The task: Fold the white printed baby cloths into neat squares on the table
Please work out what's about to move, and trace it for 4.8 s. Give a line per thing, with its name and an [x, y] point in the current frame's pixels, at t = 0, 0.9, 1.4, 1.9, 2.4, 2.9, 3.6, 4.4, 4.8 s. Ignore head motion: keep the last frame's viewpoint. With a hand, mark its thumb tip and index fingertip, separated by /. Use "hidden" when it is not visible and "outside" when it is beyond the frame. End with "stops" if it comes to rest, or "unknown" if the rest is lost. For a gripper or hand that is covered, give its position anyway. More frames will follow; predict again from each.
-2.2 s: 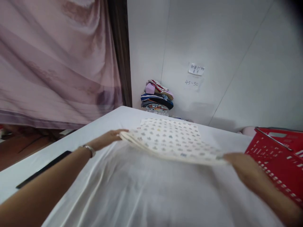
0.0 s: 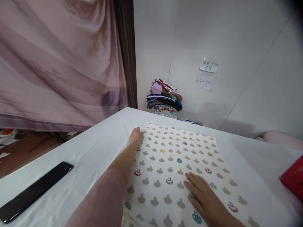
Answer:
left hand: [143, 132]/[141, 128] [162, 150]/[160, 142] [162, 149]/[160, 142] [162, 149]/[160, 142] [162, 149]/[160, 141] [155, 161]/[155, 154] outside/[159, 226] outside/[159, 223] outside/[159, 226]
right hand: [192, 200]/[184, 183] [178, 133]/[175, 133] [175, 128]/[173, 129] [165, 133]/[165, 130] [172, 143]/[172, 138] [228, 198]/[222, 184] outside outside outside

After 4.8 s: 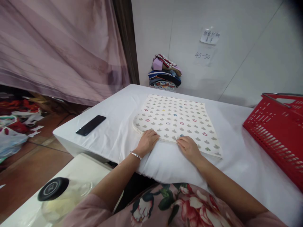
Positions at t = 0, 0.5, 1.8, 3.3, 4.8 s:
white printed baby cloth: [175, 120] [176, 119] [180, 121] [181, 123] [168, 118]
left hand: [159, 138]/[161, 137] [158, 138]/[160, 139] [135, 127]/[135, 130] [132, 129]/[131, 126] [134, 127]/[131, 124]
right hand: [179, 143]/[176, 142] [179, 143]/[175, 143] [172, 144]/[168, 142] [135, 132]/[135, 133] [218, 152]/[221, 158]

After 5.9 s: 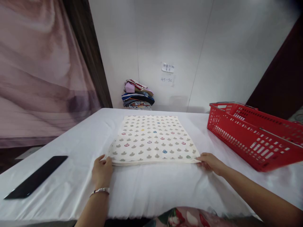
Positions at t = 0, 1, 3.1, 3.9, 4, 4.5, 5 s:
left hand: [110, 157]/[104, 155] [111, 176]/[119, 169] [124, 124]/[123, 127] [135, 125]/[130, 125] [138, 125]/[133, 126] [143, 124]/[140, 124] [118, 130]/[112, 131]
right hand: [195, 158]/[199, 160] [201, 169]/[193, 165] [175, 122]/[173, 122] [171, 124]/[169, 123] [170, 123]/[168, 123] [166, 122]/[167, 123] [181, 129]/[183, 129]

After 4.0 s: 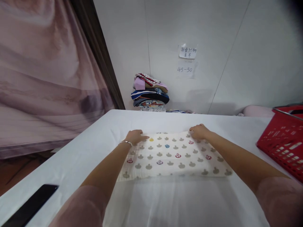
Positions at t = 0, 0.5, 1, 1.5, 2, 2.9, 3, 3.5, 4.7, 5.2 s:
white printed baby cloth: [170, 154] [169, 153] [165, 154] [160, 156] [156, 154] [156, 155] [156, 154] [156, 156] [176, 169] [176, 167]
left hand: [149, 137]/[143, 136] [155, 134]/[152, 133] [124, 145]/[117, 144] [120, 138]/[113, 139] [205, 205]/[204, 189] [233, 206]/[219, 190] [227, 202]/[219, 190] [221, 212]/[221, 203] [165, 188]/[165, 185] [122, 156]/[112, 155]
right hand: [193, 134]/[190, 132] [187, 132]/[188, 133] [212, 146]/[214, 143] [211, 171]/[210, 169] [207, 139]/[207, 144] [203, 142]/[205, 142] [203, 140]/[203, 139] [207, 151]/[206, 150] [218, 159]/[214, 158] [212, 157]/[208, 155]

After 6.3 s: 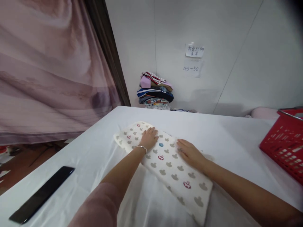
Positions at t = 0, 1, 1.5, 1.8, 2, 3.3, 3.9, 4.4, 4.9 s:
white printed baby cloth: [163, 159] [165, 158] [165, 159] [164, 159] [164, 159] [164, 159] [169, 159] [194, 155] [195, 153]
left hand: [157, 136]/[158, 131] [168, 140]/[176, 136] [171, 143]/[176, 140] [170, 142]/[174, 141] [169, 143]/[173, 142] [178, 139]/[176, 139] [152, 141]/[152, 135] [159, 162]/[159, 155] [141, 156]/[141, 148]
right hand: [180, 153]/[175, 145] [188, 151]/[185, 148] [195, 158]/[191, 157] [194, 161]/[190, 162] [196, 160]/[192, 157] [201, 151]/[202, 155] [208, 157]/[207, 155] [223, 138]/[223, 132] [224, 174]/[215, 162]

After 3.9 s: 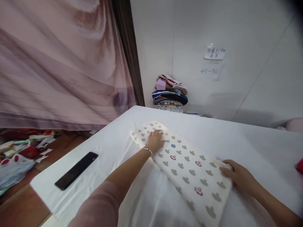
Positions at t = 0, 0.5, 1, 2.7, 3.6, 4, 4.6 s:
white printed baby cloth: [180, 161] [207, 161] [209, 160] hidden [203, 174] [199, 173] [198, 173]
left hand: [164, 140]/[164, 135] [170, 161]/[170, 155] [154, 154]/[154, 146] unknown
right hand: [223, 166]/[222, 164] [244, 148]/[244, 142] [243, 189]/[232, 173] [197, 196]/[188, 181] [177, 183]/[174, 164] [212, 149]/[206, 145] [212, 150]/[208, 148]

